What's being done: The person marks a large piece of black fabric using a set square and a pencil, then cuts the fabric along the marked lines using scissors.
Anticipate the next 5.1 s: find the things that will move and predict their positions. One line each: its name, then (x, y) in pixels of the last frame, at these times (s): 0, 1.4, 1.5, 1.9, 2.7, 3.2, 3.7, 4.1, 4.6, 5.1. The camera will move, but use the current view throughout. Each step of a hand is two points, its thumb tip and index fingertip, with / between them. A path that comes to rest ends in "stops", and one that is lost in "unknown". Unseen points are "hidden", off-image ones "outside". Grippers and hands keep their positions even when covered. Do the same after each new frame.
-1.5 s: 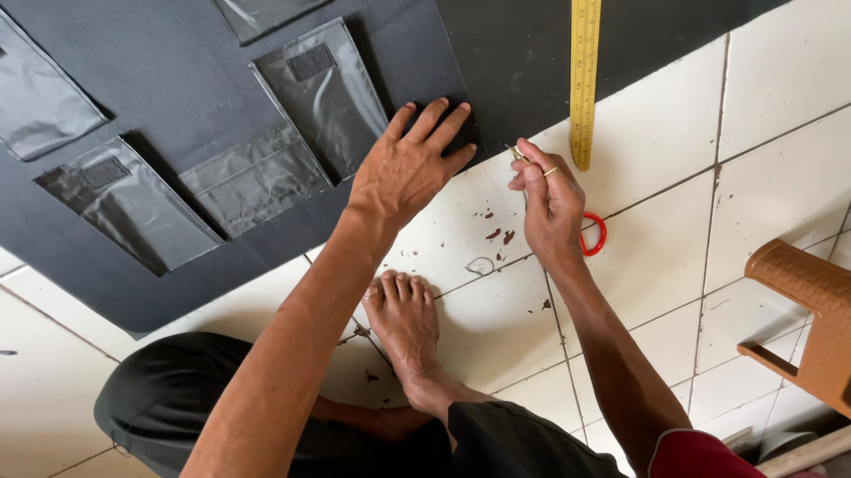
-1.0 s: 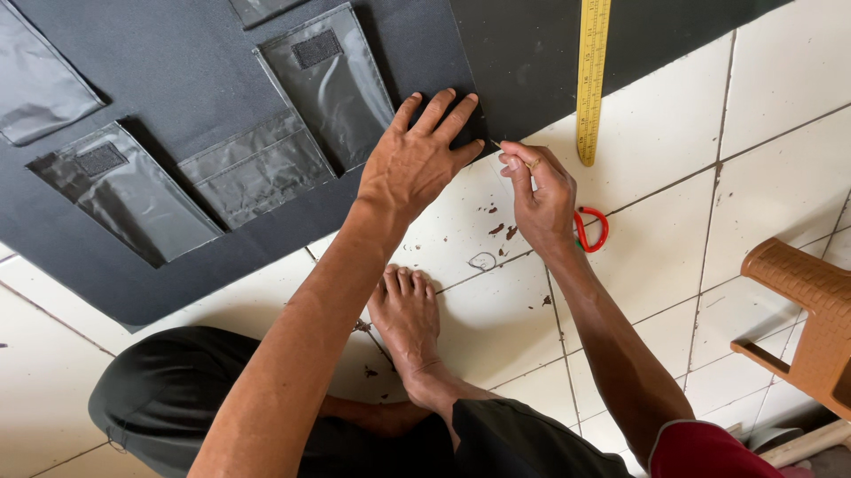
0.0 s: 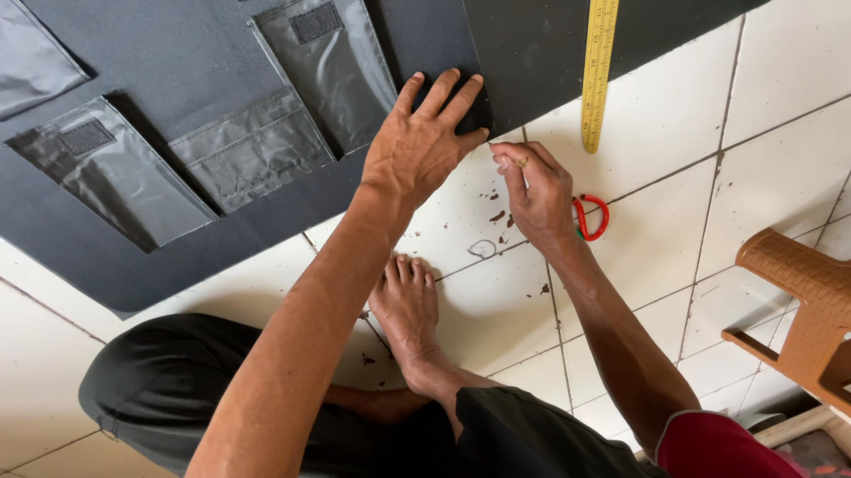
thin gold marking pen: (513, 157) outside outside outside outside outside outside outside (351, 199) (318, 249)
left hand: (459, 150)/(485, 137) outside outside outside outside outside outside outside (194, 224)/(157, 199) (263, 228)/(242, 184)
right hand: (508, 157)/(495, 148) outside outside outside outside outside outside outside (351, 202)/(343, 189) (310, 255)/(303, 245)

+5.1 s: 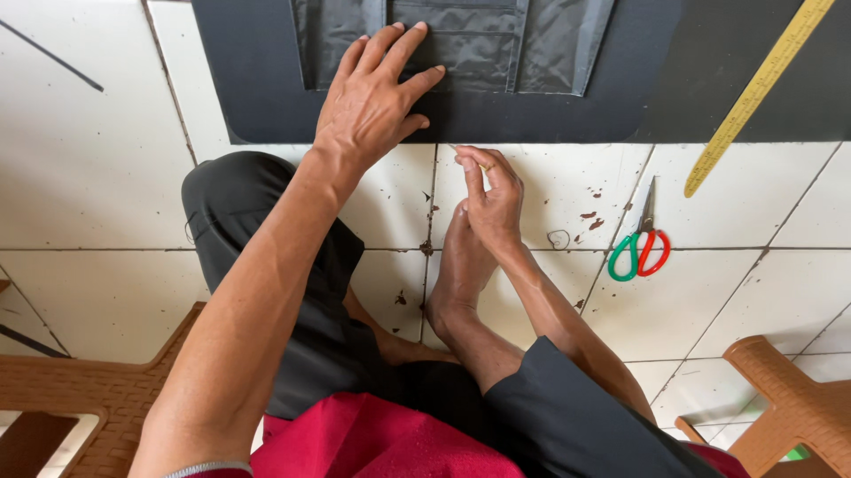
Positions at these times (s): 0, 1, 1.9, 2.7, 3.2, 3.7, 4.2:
thin gold marking pen: (475, 158) (471, 156) (533, 98) outside outside outside outside
left hand: (418, 122)/(436, 71) (416, 124)/(437, 69) (443, 51)/(447, 1) outside outside outside outside
right hand: (469, 159)/(459, 150) (467, 155)/(456, 151) (531, 100)/(516, 95) outside outside outside outside

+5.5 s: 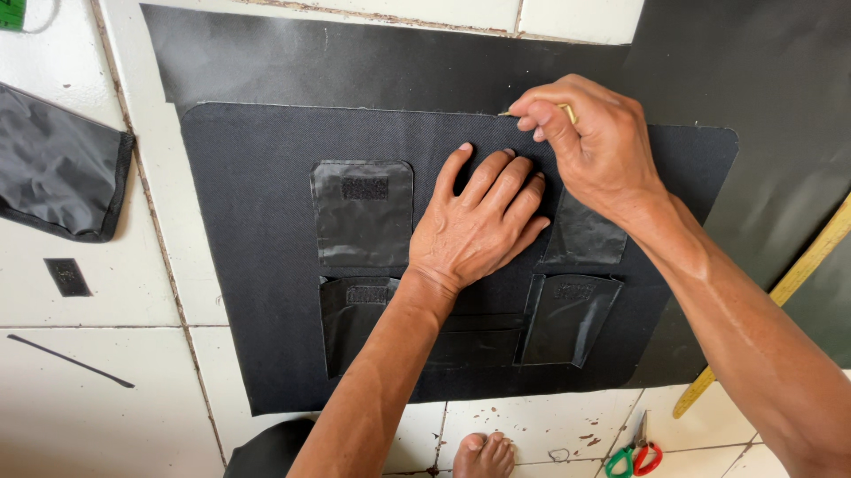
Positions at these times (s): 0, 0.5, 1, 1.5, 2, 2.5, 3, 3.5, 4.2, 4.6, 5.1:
thin gold marking pen: (543, 110) (541, 110) (542, 114) (539, 112) (538, 111) (564, 109) (442, 80) (202, 95) (172, 117) (178, 118) (183, 123)
left hand: (544, 210)/(536, 181) (545, 210)/(535, 181) (548, 208)/(532, 166) (547, 208)/(530, 166) (547, 207)/(530, 164) (508, 206)/(504, 171) (285, 156)/(258, 124) (283, 154)/(253, 119) (281, 155)/(242, 120) (273, 155)/(240, 118) (261, 159)/(237, 124)
right hand: (537, 102)/(516, 114) (535, 103)/(514, 113) (533, 107)/(514, 115) (532, 104)/(514, 117) (531, 103)/(513, 114) (573, 119)/(556, 93) (435, 79)/(431, 67) (192, 93)/(182, 91) (159, 115)/(154, 119) (160, 122)/(173, 123) (165, 128)/(179, 127)

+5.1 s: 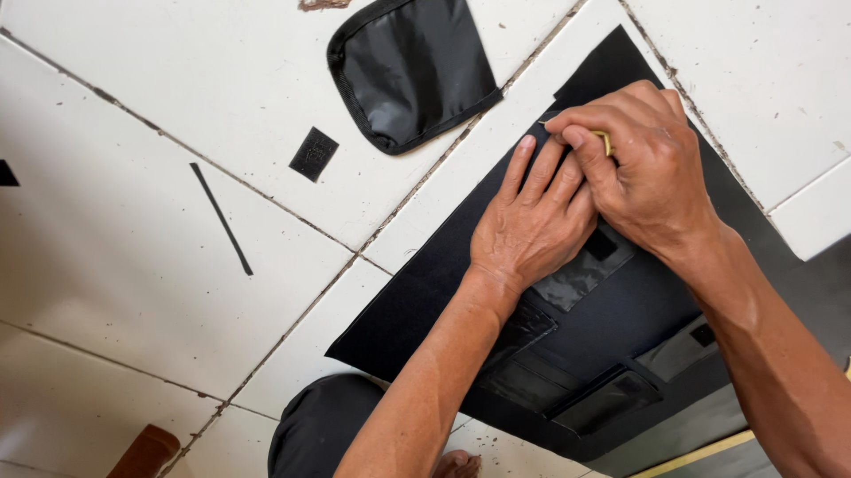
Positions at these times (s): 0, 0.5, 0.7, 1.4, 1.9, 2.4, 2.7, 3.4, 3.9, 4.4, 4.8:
thin gold marking pen: (582, 130) (589, 123) (606, 116) (616, 122) (602, 126) (633, 266) (542, 344) (352, 395) (363, 343) (350, 355) (350, 357)
left hand: (597, 190)/(601, 153) (599, 187)/(606, 145) (596, 185)/(606, 159) (598, 190)/(605, 160) (595, 191)/(602, 159) (548, 202)/(588, 177) (368, 293)/(380, 272) (363, 339)/(380, 287) (366, 435)/(369, 402) (389, 414)/(370, 370) (387, 411)/(371, 368)
right hand: (573, 126)/(560, 122) (576, 119)/(560, 117) (595, 113)/(579, 112) (604, 115)/(591, 117) (581, 115)/(566, 113) (631, 279)/(626, 245) (534, 350)/(528, 320) (348, 395)/(339, 384) (363, 342)/(350, 332) (345, 351)/(335, 342) (346, 354)/(334, 345)

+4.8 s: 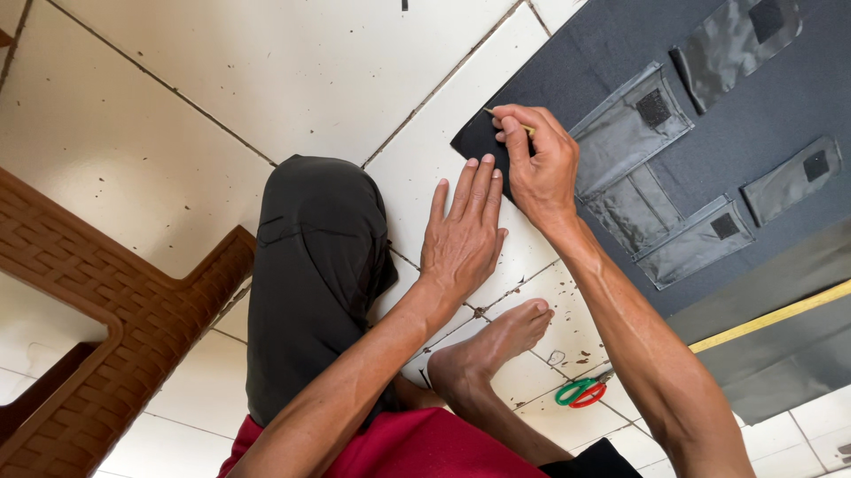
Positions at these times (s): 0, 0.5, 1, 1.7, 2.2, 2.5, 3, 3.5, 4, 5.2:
thin gold marking pen: (512, 122) (493, 139) (487, 142) (485, 146) (493, 138) (580, 67) (599, 45) (587, 52) (579, 64) (507, 130)
right hand: (510, 117)/(494, 110) (485, 135)/(471, 130) (479, 139)/(468, 139) (475, 146)/(468, 149) (484, 135)/(473, 138) (584, 62)/(569, 52) (599, 38)/(583, 32) (591, 43)/(574, 40) (579, 55)/(563, 48) (501, 127)/(489, 121)

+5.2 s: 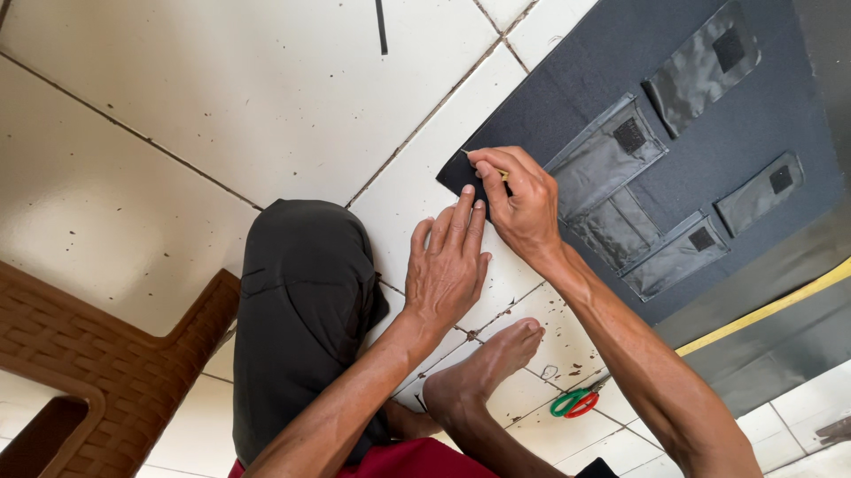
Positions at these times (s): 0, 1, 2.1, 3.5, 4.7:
thin gold marking pen: (489, 163) (566, 86) (551, 210) (595, 402) hidden
left hand: (483, 252)/(484, 205) (484, 254)/(483, 206) (459, 149)/(446, 125) (428, 212)/(425, 172) (526, 291)/(569, 262)
right hand: (483, 161)/(471, 155) (566, 80)/(551, 72) (542, 207)/(530, 199) (593, 402)/(602, 390) (554, 385)/(575, 377)

